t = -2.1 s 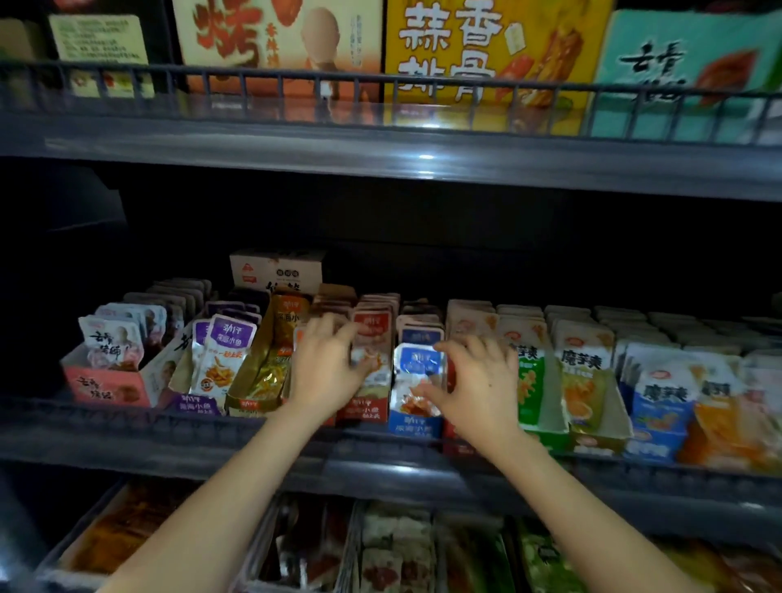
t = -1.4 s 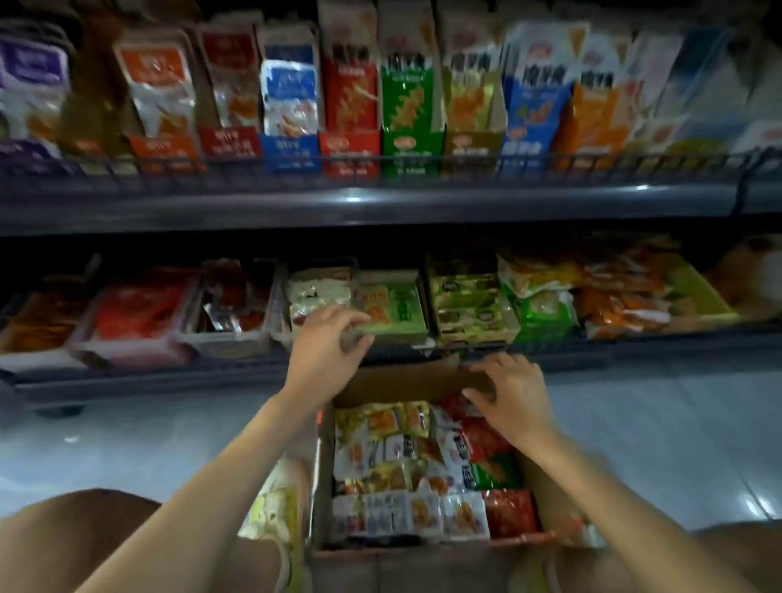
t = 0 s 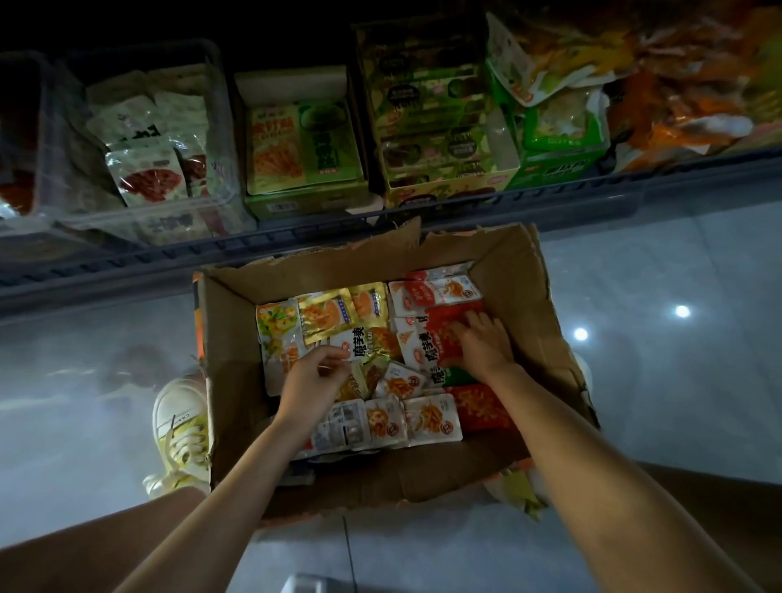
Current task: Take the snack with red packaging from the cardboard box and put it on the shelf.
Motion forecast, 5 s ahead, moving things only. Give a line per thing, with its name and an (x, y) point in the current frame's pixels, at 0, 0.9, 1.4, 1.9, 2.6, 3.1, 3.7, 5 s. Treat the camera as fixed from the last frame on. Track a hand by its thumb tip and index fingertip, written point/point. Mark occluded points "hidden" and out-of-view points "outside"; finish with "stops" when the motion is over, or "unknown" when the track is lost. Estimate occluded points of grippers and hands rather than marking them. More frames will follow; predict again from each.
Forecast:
red konjac snack packet: (434, 336) (402, 372) (338, 373) (354, 381) hidden hidden hidden hidden
red konjac snack packet: hidden hidden (480, 410) (439, 368) (330, 373) (340, 379) hidden hidden
red konjac snack packet: hidden hidden hidden hidden (478, 411) (473, 356) (360, 349) hidden
left hand: (348, 359)/(353, 349) (396, 358)/(393, 351) (336, 359)/(334, 348) (352, 372)/(349, 357) (324, 358)/(323, 350) (335, 365)/(333, 354) (302, 296)/(338, 299) unknown
right hand: (440, 358)/(447, 319) (413, 379)/(415, 374) (474, 376)/(461, 374) (450, 365)/(455, 356) (472, 377)/(463, 363) (495, 339)/(494, 340) (396, 331)/(399, 360) unknown

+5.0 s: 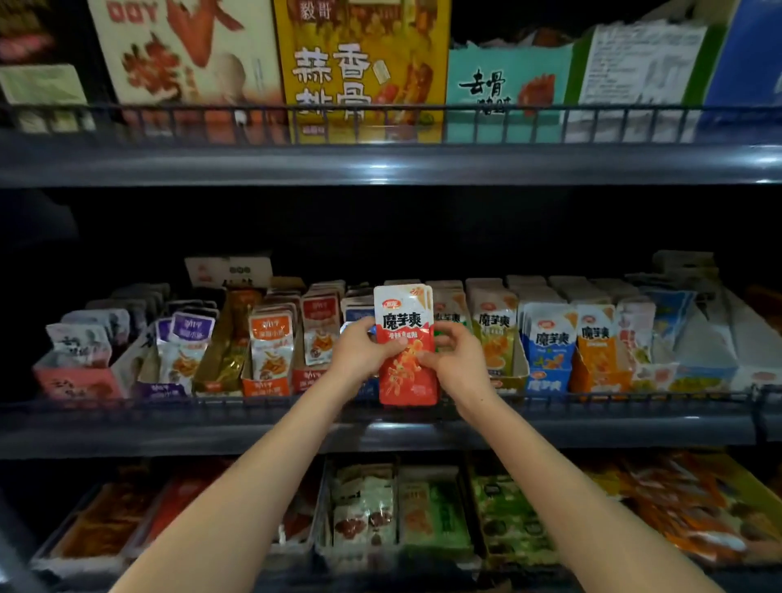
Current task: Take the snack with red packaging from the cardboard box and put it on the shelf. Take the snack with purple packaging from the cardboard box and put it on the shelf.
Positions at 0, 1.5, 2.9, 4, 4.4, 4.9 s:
left hand: (407, 339)/(395, 325) (399, 328)/(378, 292) (431, 411)/(432, 407) outside outside outside
right hand: (416, 349)/(427, 324) (413, 319)/(427, 300) (474, 430)/(481, 415) outside outside outside

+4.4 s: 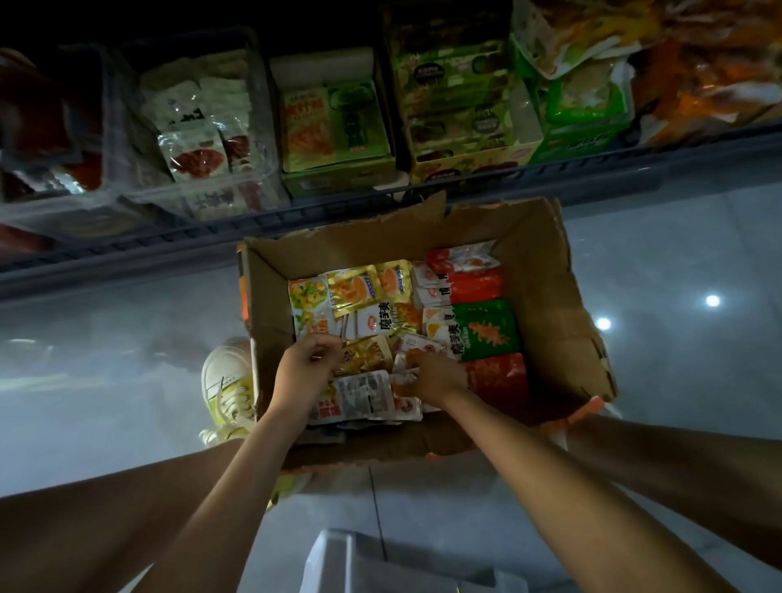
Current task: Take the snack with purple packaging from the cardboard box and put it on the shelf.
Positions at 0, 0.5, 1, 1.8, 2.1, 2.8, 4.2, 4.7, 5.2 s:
bunch of purple snack packets: (409, 397) (433, 334) (422, 284) (478, 225) outside hidden hidden hidden hidden
left hand: (338, 348)/(344, 343) (352, 347)/(358, 346) (397, 288)/(383, 267) (366, 191)/(385, 160) unknown
right hand: (397, 383)/(406, 361) (460, 337)/(468, 337) (455, 317)/(453, 311) (492, 207)/(488, 191) unknown

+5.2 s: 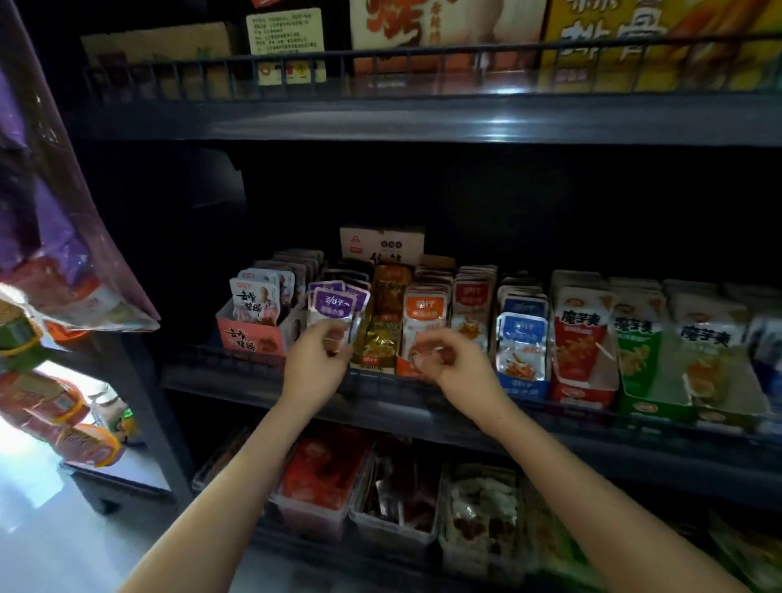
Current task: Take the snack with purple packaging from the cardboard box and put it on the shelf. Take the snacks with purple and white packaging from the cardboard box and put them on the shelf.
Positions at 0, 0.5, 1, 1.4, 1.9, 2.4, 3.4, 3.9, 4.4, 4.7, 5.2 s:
left hand: (350, 345)/(348, 328) outside outside outside outside outside outside outside outside outside outside
right hand: (416, 358)/(411, 340) outside outside outside outside outside outside outside outside outside outside

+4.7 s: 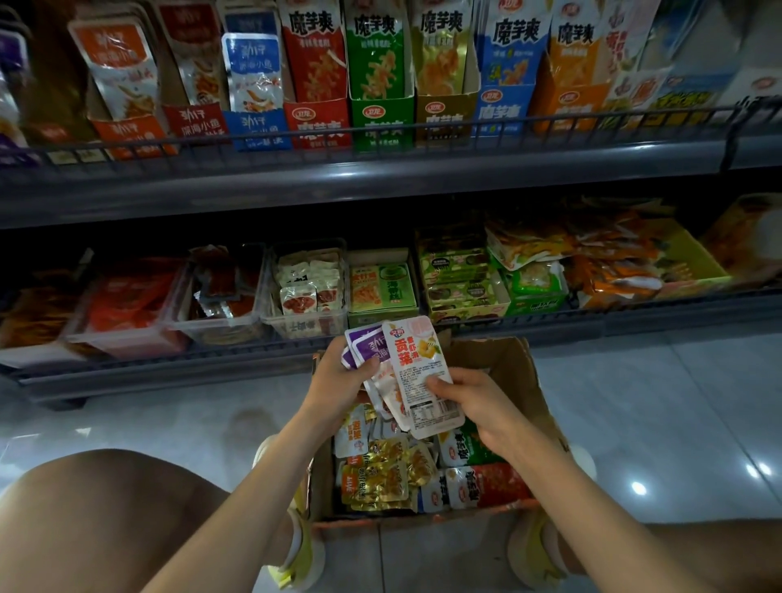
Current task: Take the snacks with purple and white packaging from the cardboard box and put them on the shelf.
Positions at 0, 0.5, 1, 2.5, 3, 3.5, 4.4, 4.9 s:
purple snack packet: (357, 361) (376, 334) (413, 279) outside outside hidden hidden hidden
bunch of purple snack packets: (382, 373) (414, 350) (439, 299) (563, 67) (400, 64) (48, 59) outside outside
white and pink snack packet: (423, 375) (444, 375) (495, 307) (634, 25) stops
left hand: (380, 360)/(373, 339) (404, 335)/(396, 313) (435, 283)/(427, 256) (548, 40)/(542, 0) (377, 29)/(367, 30) (15, 35)/outside outside outside
right hand: (423, 378)/(416, 377) (439, 343)/(436, 323) (482, 315)/(501, 256) (658, 22)/outside (414, 33)/(405, 10) (50, 24)/(47, 2) outside outside

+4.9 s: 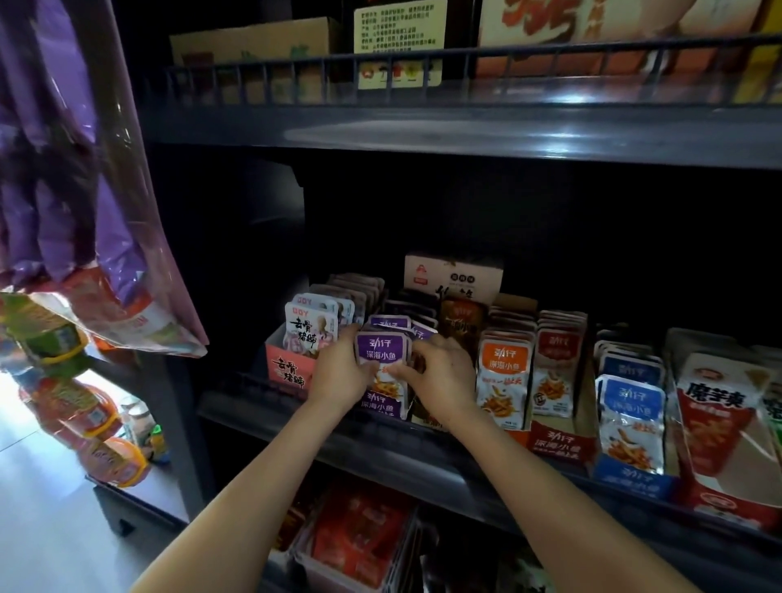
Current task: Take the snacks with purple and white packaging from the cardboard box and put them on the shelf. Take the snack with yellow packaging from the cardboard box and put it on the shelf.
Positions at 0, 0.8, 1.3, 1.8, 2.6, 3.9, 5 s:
left hand: (376, 357)/(368, 322) (383, 360)/(371, 308) (379, 354)/(359, 305) outside outside outside outside
right hand: (390, 362)/(401, 348) (402, 352)/(417, 319) (447, 385)/(454, 351) outside outside outside outside

